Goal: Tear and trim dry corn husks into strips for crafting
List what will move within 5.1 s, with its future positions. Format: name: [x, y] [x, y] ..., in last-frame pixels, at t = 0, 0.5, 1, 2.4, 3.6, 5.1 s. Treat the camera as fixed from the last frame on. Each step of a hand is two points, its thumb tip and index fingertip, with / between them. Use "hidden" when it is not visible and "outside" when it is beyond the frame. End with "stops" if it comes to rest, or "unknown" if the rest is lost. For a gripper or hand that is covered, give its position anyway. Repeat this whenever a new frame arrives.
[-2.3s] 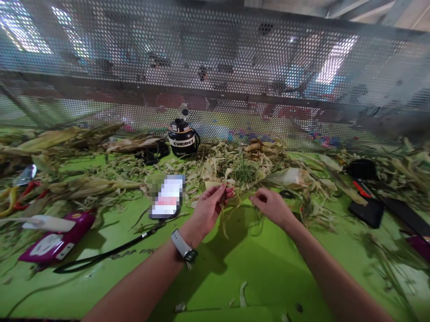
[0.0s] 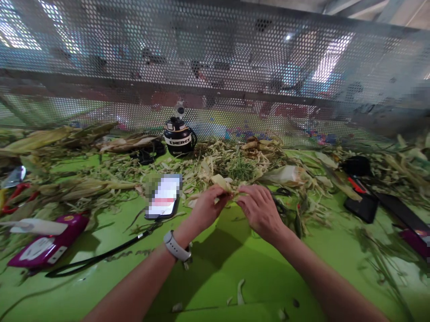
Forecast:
dry corn husk strips: [230, 191] [237, 194] [237, 194] [229, 196] [235, 197] [235, 208]
left hand: [232, 197]/[232, 201] [240, 205]/[236, 203] [238, 200]/[234, 197] [231, 193]/[227, 195] [236, 203]/[231, 204] [242, 211]/[232, 200]
right hand: [240, 202]/[237, 202] [244, 196]/[244, 199] [245, 197]/[245, 199] [237, 208]/[236, 201] [243, 194]/[247, 188] [237, 208]/[244, 214]

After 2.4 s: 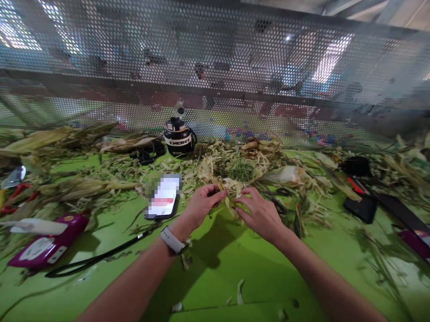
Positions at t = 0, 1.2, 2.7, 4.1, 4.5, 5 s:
dry corn husk strips: [229, 196] [235, 197] [235, 208] [247, 225] [242, 211] [232, 193]
left hand: [230, 193]/[226, 195] [236, 203]/[231, 204] [241, 211]/[231, 200] [258, 247]/[261, 239] [247, 215]/[240, 224] [235, 198]/[235, 197]
right hand: [236, 208]/[235, 201] [243, 194]/[246, 188] [237, 208]/[244, 214] [241, 197]/[240, 204] [241, 200]/[248, 207] [240, 198]/[244, 205]

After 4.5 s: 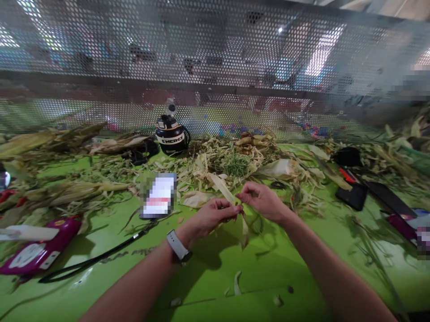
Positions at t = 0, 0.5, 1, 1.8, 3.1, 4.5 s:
dry corn husk strips: [236, 206] [226, 188] [223, 187] [221, 187] [227, 195] [233, 201]
left hand: [241, 209]/[236, 218] [230, 193]/[230, 193] [227, 188]/[228, 189] [226, 189]/[228, 188] [231, 193]/[230, 191] [226, 204]/[226, 206]
right hand: [235, 195]/[243, 201] [235, 193]/[239, 200] [235, 197]/[240, 198] [238, 193]/[237, 198] [231, 199]/[232, 202] [239, 204]/[241, 209]

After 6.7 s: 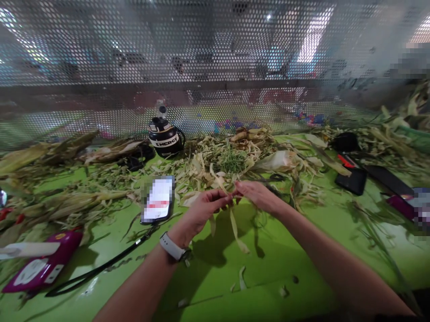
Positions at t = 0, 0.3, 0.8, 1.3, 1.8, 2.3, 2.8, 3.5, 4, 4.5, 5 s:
dry corn husk strips: [230, 199] [228, 200] [224, 190] [223, 187] [225, 189] [225, 190] [226, 189] [225, 190] [233, 196] [233, 202] [235, 196]
left hand: [235, 201]/[233, 203] [232, 198]/[229, 200] [228, 193]/[226, 191] [226, 188]/[226, 182] [227, 193]/[228, 185] [228, 196]/[230, 185] [229, 196]/[231, 186] [230, 190]/[230, 203] [237, 198]/[235, 204] [238, 207]/[238, 207] [237, 200]/[236, 208]

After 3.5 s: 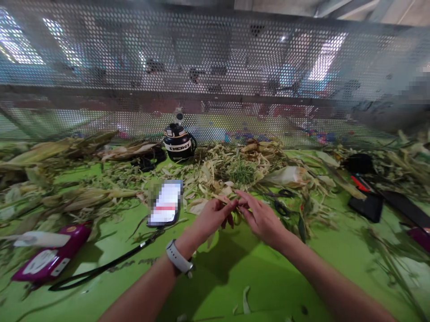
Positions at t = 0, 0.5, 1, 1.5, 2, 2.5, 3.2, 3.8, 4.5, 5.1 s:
dry corn husk strips: [234, 201] [242, 208] [241, 215] [243, 208] [234, 203] [222, 194] [235, 199] [233, 198] [243, 201] [230, 191]
left hand: [239, 202]/[237, 215] [246, 211]/[243, 217] [246, 220]/[245, 221] [245, 213]/[243, 221] [236, 201]/[237, 202] [225, 190]/[223, 191] [241, 205]/[241, 201] [237, 205]/[237, 203] [242, 208]/[240, 206] [230, 194]/[227, 194]
right hand: [241, 208]/[234, 193] [245, 195]/[250, 211] [242, 199]/[247, 214] [248, 199]/[247, 208] [256, 195]/[254, 195] [229, 215]/[231, 228] [246, 199]/[244, 204] [241, 207]/[238, 206] [247, 201]/[244, 204] [241, 200]/[243, 193]

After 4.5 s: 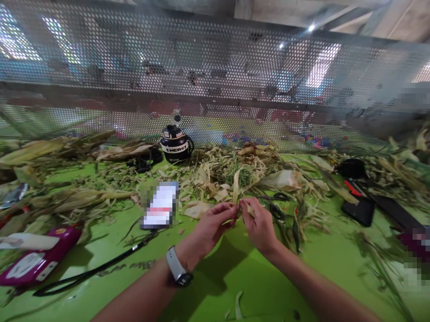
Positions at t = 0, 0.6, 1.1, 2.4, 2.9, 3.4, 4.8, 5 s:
dry corn husk strips: [238, 204] [226, 194] [221, 198] [231, 200] [232, 202] [232, 205] [235, 208] [238, 216]
left hand: [236, 210]/[235, 209] [225, 197]/[222, 197] [222, 197]/[220, 198] [229, 201]/[225, 207] [236, 208]/[229, 209] [233, 207]/[230, 205] [232, 215]/[237, 213] [233, 220]/[237, 222]
right hand: [242, 204]/[239, 206] [236, 202]/[239, 196] [231, 217]/[229, 218] [243, 201]/[246, 191] [240, 202]/[233, 202] [237, 205]/[238, 201] [238, 207]/[238, 209] [238, 206]/[240, 208]

